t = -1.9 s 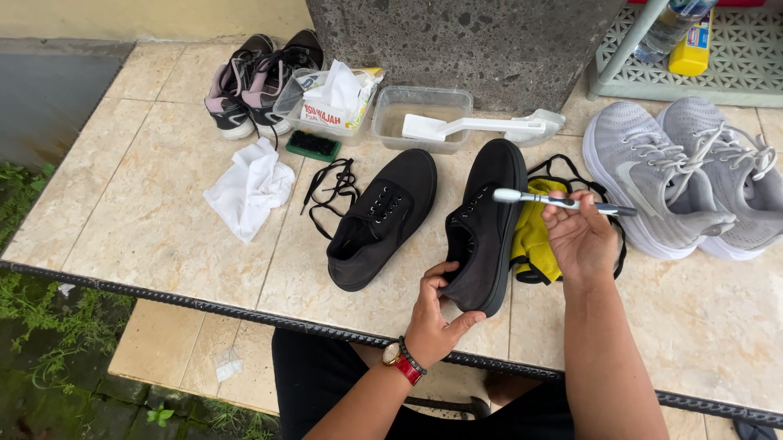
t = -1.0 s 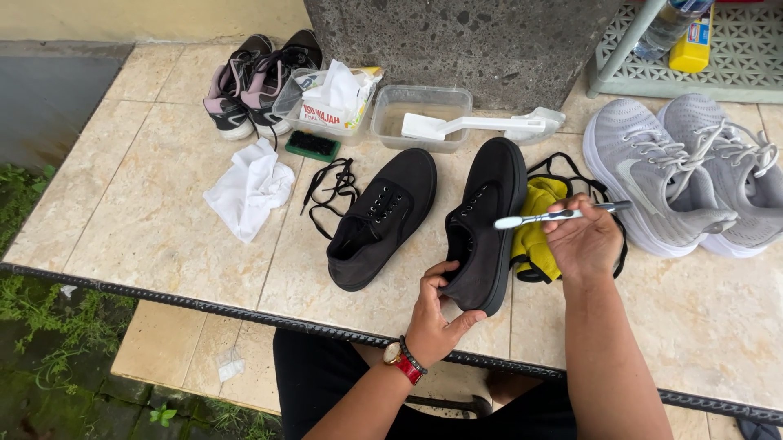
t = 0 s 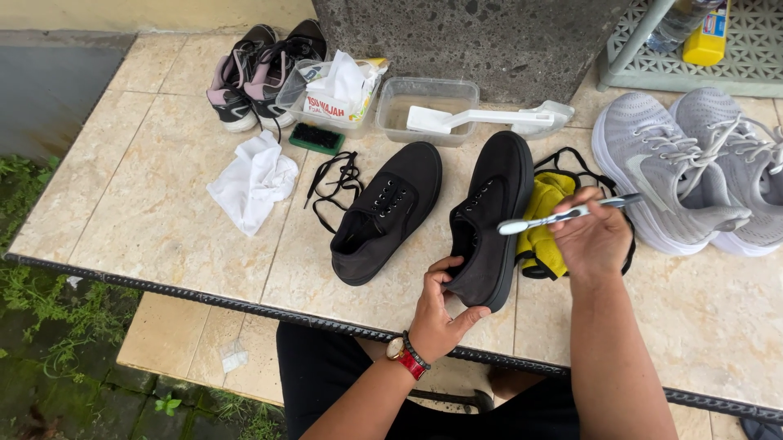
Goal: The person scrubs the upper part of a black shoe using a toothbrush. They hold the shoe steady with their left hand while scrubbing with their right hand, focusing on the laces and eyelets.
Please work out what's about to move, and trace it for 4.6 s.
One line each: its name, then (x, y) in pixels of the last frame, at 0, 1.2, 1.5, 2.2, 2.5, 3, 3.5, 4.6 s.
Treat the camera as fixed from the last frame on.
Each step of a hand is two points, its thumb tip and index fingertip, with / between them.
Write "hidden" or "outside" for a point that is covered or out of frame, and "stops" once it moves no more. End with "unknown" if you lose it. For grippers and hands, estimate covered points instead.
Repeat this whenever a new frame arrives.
white and dark gray toothbrush: (570, 214) (578, 211) (529, 244) (554, 211) (545, 217) (556, 209) (569, 202) (569, 195)
right hand: (587, 203)/(580, 201) (596, 200)/(589, 203) (538, 232)/(531, 234) (574, 203)/(564, 200) (563, 203)/(550, 208) (577, 199)/(561, 203) (597, 193)/(577, 197) (585, 188)/(568, 191)

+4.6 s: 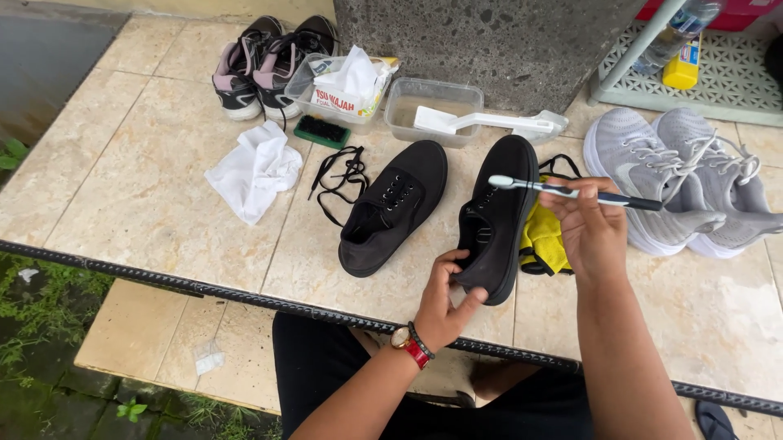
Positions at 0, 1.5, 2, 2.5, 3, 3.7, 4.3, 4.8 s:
white and dark gray toothbrush: (575, 193) (561, 244) (551, 234) (559, 222) (563, 219) (533, 247) (567, 226) (571, 224)
left hand: (485, 291)/(461, 279) (485, 214)/(484, 207) stops
right hand: (591, 187)/(574, 189) (587, 234)/(571, 234) (572, 218)/(559, 222) (581, 211)/(567, 211) (584, 212)/(573, 208) (544, 238)/(537, 242) (592, 215)/(583, 213) (595, 215)/(588, 215)

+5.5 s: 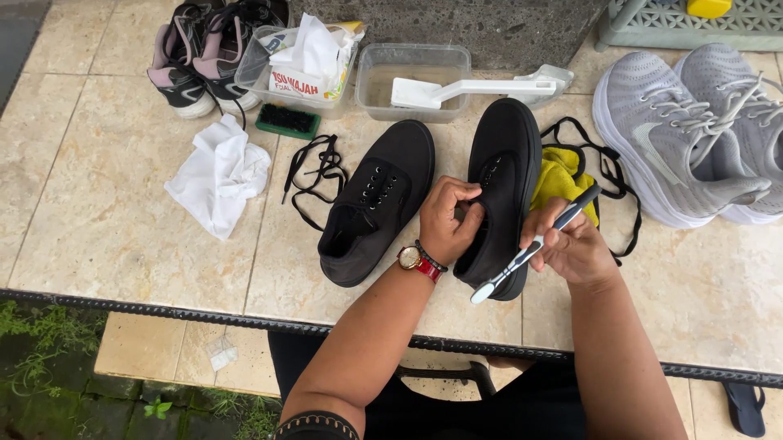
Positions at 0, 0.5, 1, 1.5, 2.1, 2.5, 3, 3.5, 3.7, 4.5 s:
white and dark gray toothbrush: (537, 243) (540, 244) (548, 237) (551, 236) (558, 220) (579, 168) (574, 184) (583, 180) (587, 187) (578, 191)
right hand: (548, 232)/(543, 230) (551, 232)/(546, 233) (564, 233)/(553, 219) (569, 224)/(558, 226) (573, 204)/(568, 202) (616, 168)/(594, 163) (601, 176)/(590, 177) (614, 176)/(602, 177) (616, 179)/(609, 179) (603, 180)/(597, 181)

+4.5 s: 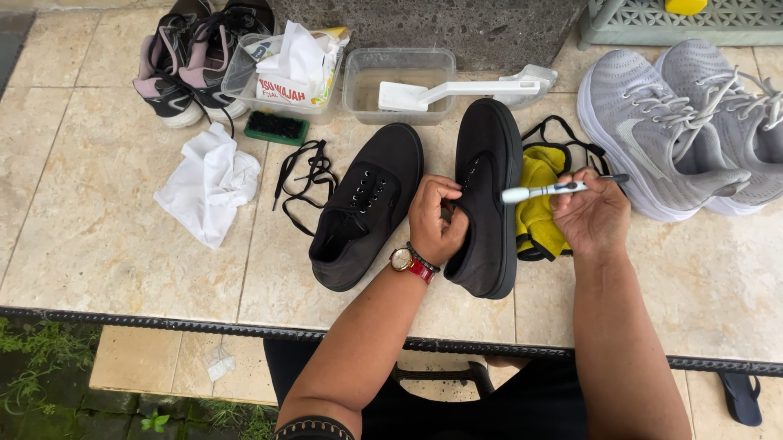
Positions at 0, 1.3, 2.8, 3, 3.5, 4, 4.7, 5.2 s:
white and dark gray toothbrush: (565, 188) (563, 185) (576, 168) (574, 180) (568, 174) (569, 179) (563, 165) (569, 172)
right hand: (589, 177)/(583, 177) (591, 176)/(581, 177) (612, 164)/(594, 165) (612, 167)/(592, 171) (604, 165)/(584, 168) (608, 164)/(585, 169) (600, 162)/(580, 161) (608, 163)/(588, 166)

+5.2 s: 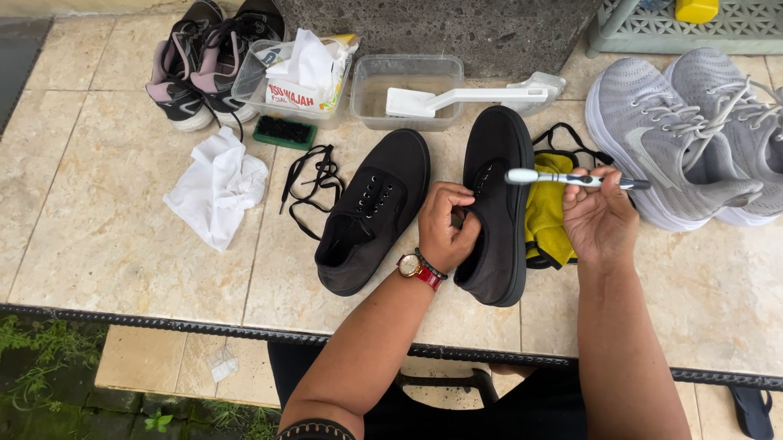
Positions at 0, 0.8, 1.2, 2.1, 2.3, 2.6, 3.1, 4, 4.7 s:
white and dark gray toothbrush: (577, 180) (574, 191) (566, 197) (573, 201) (573, 195) (585, 177) (588, 191) (614, 143) (640, 139)
left hand: (471, 207)/(470, 202) (470, 207)/(469, 202) (470, 207)/(470, 201) (468, 207)/(467, 202) (469, 207)/(469, 201) (480, 208)/(475, 205) (485, 206)/(485, 202) (483, 209)/(486, 203) (493, 210)/(496, 206)
right hand: (617, 172)/(597, 174) (609, 174)/(591, 178) (593, 181)/(583, 184) (602, 186)/(591, 189) (606, 182)/(595, 185) (624, 173)/(602, 172) (635, 180)/(607, 181) (637, 130)/(620, 138) (675, 129)/(651, 134)

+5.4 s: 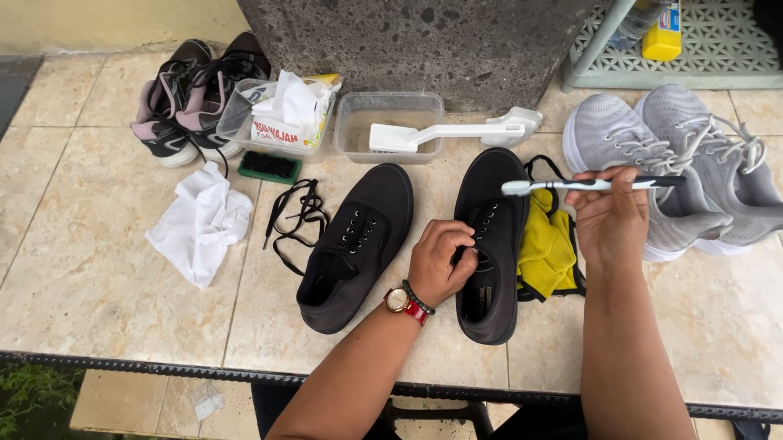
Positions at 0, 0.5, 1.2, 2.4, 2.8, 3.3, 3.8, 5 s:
white and dark gray toothbrush: (593, 185) (578, 180) (572, 198) (566, 211) (549, 211) (553, 206) (551, 206) (548, 225)
left hand: (468, 247)/(471, 241) (456, 250)/(457, 241) (454, 246)/(450, 246) (460, 246)/(460, 238) (459, 242)/(458, 243) (457, 239)/(456, 244) (455, 239)/(454, 244) (450, 236)/(452, 240)
right hand: (627, 169)/(603, 180) (603, 178)/(596, 178) (603, 186)/(591, 190) (588, 191)/(588, 204) (578, 191)/(563, 199) (584, 189)/(570, 194) (581, 189)/(566, 195) (575, 200)/(558, 207)

